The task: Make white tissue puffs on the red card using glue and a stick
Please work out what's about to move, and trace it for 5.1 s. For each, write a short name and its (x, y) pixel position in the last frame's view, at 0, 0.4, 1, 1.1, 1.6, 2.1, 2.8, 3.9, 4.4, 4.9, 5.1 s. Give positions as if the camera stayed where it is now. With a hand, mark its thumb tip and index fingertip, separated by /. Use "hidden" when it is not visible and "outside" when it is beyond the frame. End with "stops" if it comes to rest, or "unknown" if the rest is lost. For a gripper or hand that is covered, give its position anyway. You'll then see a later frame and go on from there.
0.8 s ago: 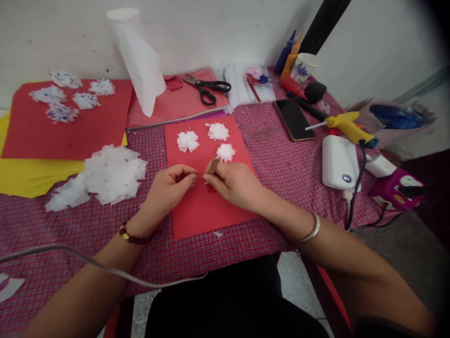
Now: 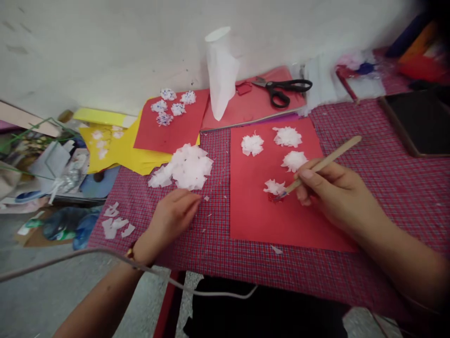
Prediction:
wooden craft stick: (320, 165) (323, 164) (331, 164) (330, 163) (345, 180) (324, 184) (327, 184) (340, 163) (317, 170) (298, 174) (350, 158)
small white tissue square: hidden hidden hidden (187, 176) (255, 186) (262, 187) (265, 183) (290, 190) (279, 189) (278, 190) hidden
left hand: (197, 203)/(202, 202) (196, 179)/(194, 183) (193, 181)/(198, 170) (190, 180)/(194, 170) (257, 187)/(255, 169) (261, 187)/(260, 170) (261, 184)/(256, 180) (274, 196)/(275, 187) (276, 185)/(266, 188) unknown
right hand: (297, 169)/(296, 179) (299, 169)/(297, 179) (303, 170)/(303, 182) (302, 170)/(303, 182) (316, 178)/(306, 180) (297, 184)/(291, 187) (295, 188)/(285, 182) (305, 166)/(312, 176) (293, 178)/(291, 185) (283, 181)/(280, 185) (311, 162)/(311, 171)

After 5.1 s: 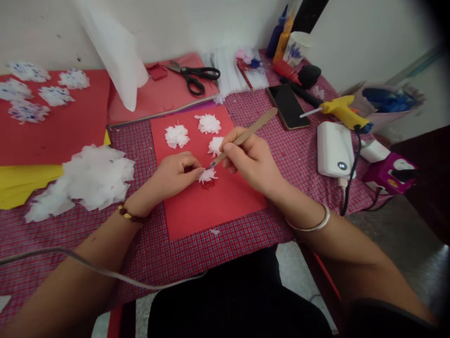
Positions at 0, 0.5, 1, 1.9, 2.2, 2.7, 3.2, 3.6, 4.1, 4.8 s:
wooden craft stick: (243, 137) (232, 145) (232, 144) (234, 145) (230, 156) (228, 157) (225, 157) (227, 161) (227, 161) (240, 136)
small white tissue square: hidden hidden hidden (158, 180) (194, 184) (191, 185) (183, 183) (186, 184) (186, 181) (225, 173)
left hand: (204, 169)/(200, 176) (146, 214)/(153, 209) (111, 189)/(110, 170) (161, 187)/(156, 182) (199, 186)/(194, 182) (194, 185)/(195, 183) (188, 182)/(183, 181) (189, 184)/(183, 180) (186, 180)/(185, 178) (212, 183)/(214, 174)
right hand: (219, 146)/(222, 154) (222, 145)/(226, 149) (220, 145)/(223, 150) (222, 144)/(223, 149) (212, 157)/(212, 162) (209, 162)/(212, 168) (210, 159)/(208, 163) (203, 167)/(205, 176) (204, 172)/(201, 173) (220, 145)/(228, 152)

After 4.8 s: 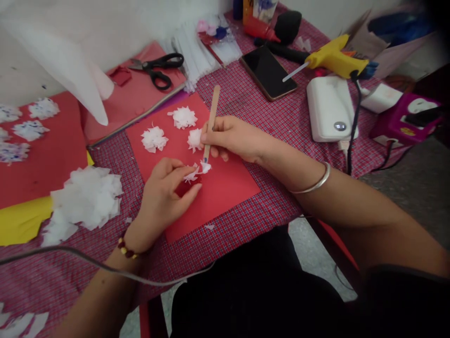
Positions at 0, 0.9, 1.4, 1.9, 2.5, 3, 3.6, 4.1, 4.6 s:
wooden craft stick: (211, 124) (196, 143) (216, 123) (208, 135) (207, 135) (205, 136) (205, 136) (199, 144) (199, 152)
small white tissue square: (205, 167) (190, 172) hidden hidden hidden hidden hidden hidden hidden
small white tissue square: hidden hidden hidden hidden hidden hidden hidden (158, 185) (168, 184)
left hand: (197, 180)/(197, 170) (185, 170)/(188, 172) (174, 167)/(182, 164) (104, 209)/(107, 204) (91, 209)/(97, 211) (93, 207)/(98, 211) (114, 212)/(121, 210) (164, 189)/(161, 185) (177, 189)/(175, 182)
right hand: (192, 139)/(202, 145) (188, 163)/(190, 169) (199, 134)/(203, 140) (199, 140)/(197, 149) (198, 142)/(196, 150) (190, 144)/(196, 152) (193, 145)/(196, 152) (179, 152)/(181, 158) (178, 165)/(178, 168)

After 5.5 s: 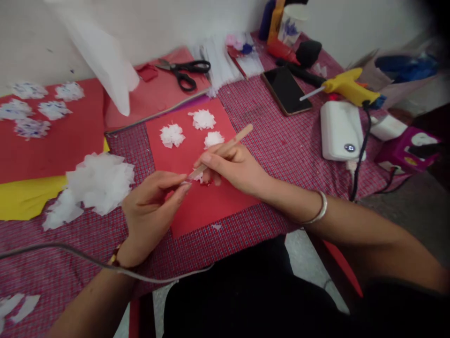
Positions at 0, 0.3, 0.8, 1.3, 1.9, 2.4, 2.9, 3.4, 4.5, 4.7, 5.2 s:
wooden craft stick: (221, 151) (222, 150) (231, 130) (229, 130) (208, 149) (233, 128) (230, 134) (229, 134) (225, 141) (223, 148) (213, 159)
small white tissue square: (188, 179) (188, 178) (211, 163) (209, 168) (201, 174) hidden hidden hidden hidden hidden hidden
small white tissue square: hidden hidden hidden hidden hidden hidden hidden (111, 192) (171, 176) (176, 184) (173, 181)
left hand: (187, 185)/(186, 180) (190, 181)/(187, 175) (197, 183)/(212, 180) (202, 172)/(203, 176) (199, 160)/(201, 169) unknown
right hand: (195, 158)/(199, 175) (192, 160)/(194, 166) (213, 130)/(217, 142) (205, 142)/(215, 152) (197, 164)/(200, 169) (216, 130)/(220, 142) (216, 140)/(216, 149) (215, 142)/(217, 149) (203, 147)/(204, 156) (199, 156)/(200, 164) (190, 170)/(188, 174)

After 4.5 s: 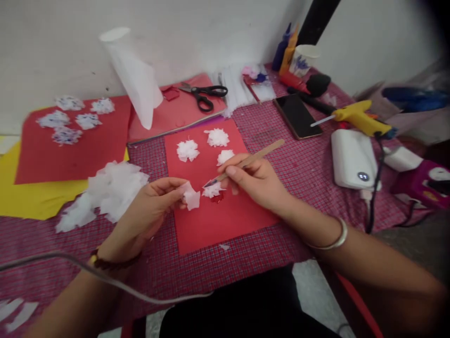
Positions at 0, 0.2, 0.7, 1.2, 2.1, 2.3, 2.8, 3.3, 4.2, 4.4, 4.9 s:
wooden craft stick: (244, 163) (242, 169) (231, 179) (227, 182) (248, 163) (258, 154) (246, 145) (237, 159) (246, 155) (244, 157) (244, 162)
small white tissue square: (186, 190) (190, 198) (188, 195) (189, 199) (216, 184) (210, 175) (235, 185) (219, 185) hidden hidden hidden
small white tissue square: (193, 200) (200, 204) (200, 204) (200, 204) (200, 204) (200, 204) (200, 204) (200, 204) (200, 204) (199, 204) (191, 188)
left hand: (190, 191)/(187, 185) (197, 202)/(195, 193) (189, 199)/(189, 197) (192, 201)/(193, 197) (211, 194)/(220, 194) (210, 177)/(214, 176) (223, 188)/(218, 187) (216, 184)/(209, 189) (194, 193)/(195, 193) (188, 215)/(196, 209) (189, 192)/(187, 195)
right hand: (224, 167)/(221, 174) (218, 175)/(217, 182) (209, 188)/(205, 191) (206, 191)/(202, 192) (233, 158)/(229, 179) (238, 159)/(225, 160) (232, 159)/(238, 169) (225, 172)/(225, 179) (229, 156)/(232, 167) (227, 158)/(231, 169) (225, 164)/(223, 172)

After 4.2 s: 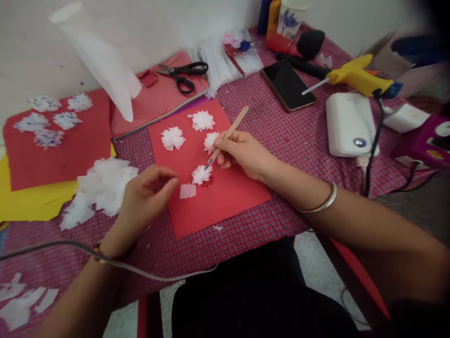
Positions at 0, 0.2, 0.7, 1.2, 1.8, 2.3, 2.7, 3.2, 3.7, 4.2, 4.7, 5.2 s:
wooden craft stick: (229, 134) (226, 137) (223, 141) (216, 153) (214, 153) (216, 146) (233, 131) (227, 138) (216, 144) (235, 135) (232, 135) (231, 136)
small white tissue square: (188, 191) (189, 191) (176, 176) (182, 179) (180, 180) (185, 179) (205, 160) (210, 168) (205, 169) hidden hidden hidden
left hand: (180, 180)/(182, 180) (179, 203)/(187, 196) (174, 180)/(172, 183) (179, 185)/(183, 189) (180, 187)/(179, 185) (184, 181)/(184, 180) (200, 169)/(199, 158) (202, 169)/(198, 177) (202, 165)/(195, 180) (190, 170)/(194, 173) (72, 177)/(75, 177) (58, 175)/(62, 182)
right hand: (212, 139)/(215, 149) (210, 141)/(214, 151) (203, 146)/(203, 154) (194, 163)/(192, 168) (189, 159)/(194, 175) (193, 154)/(195, 162) (215, 125)/(215, 142) (211, 144)/(216, 157) (204, 154)/(214, 163) (217, 132)/(218, 147) stops

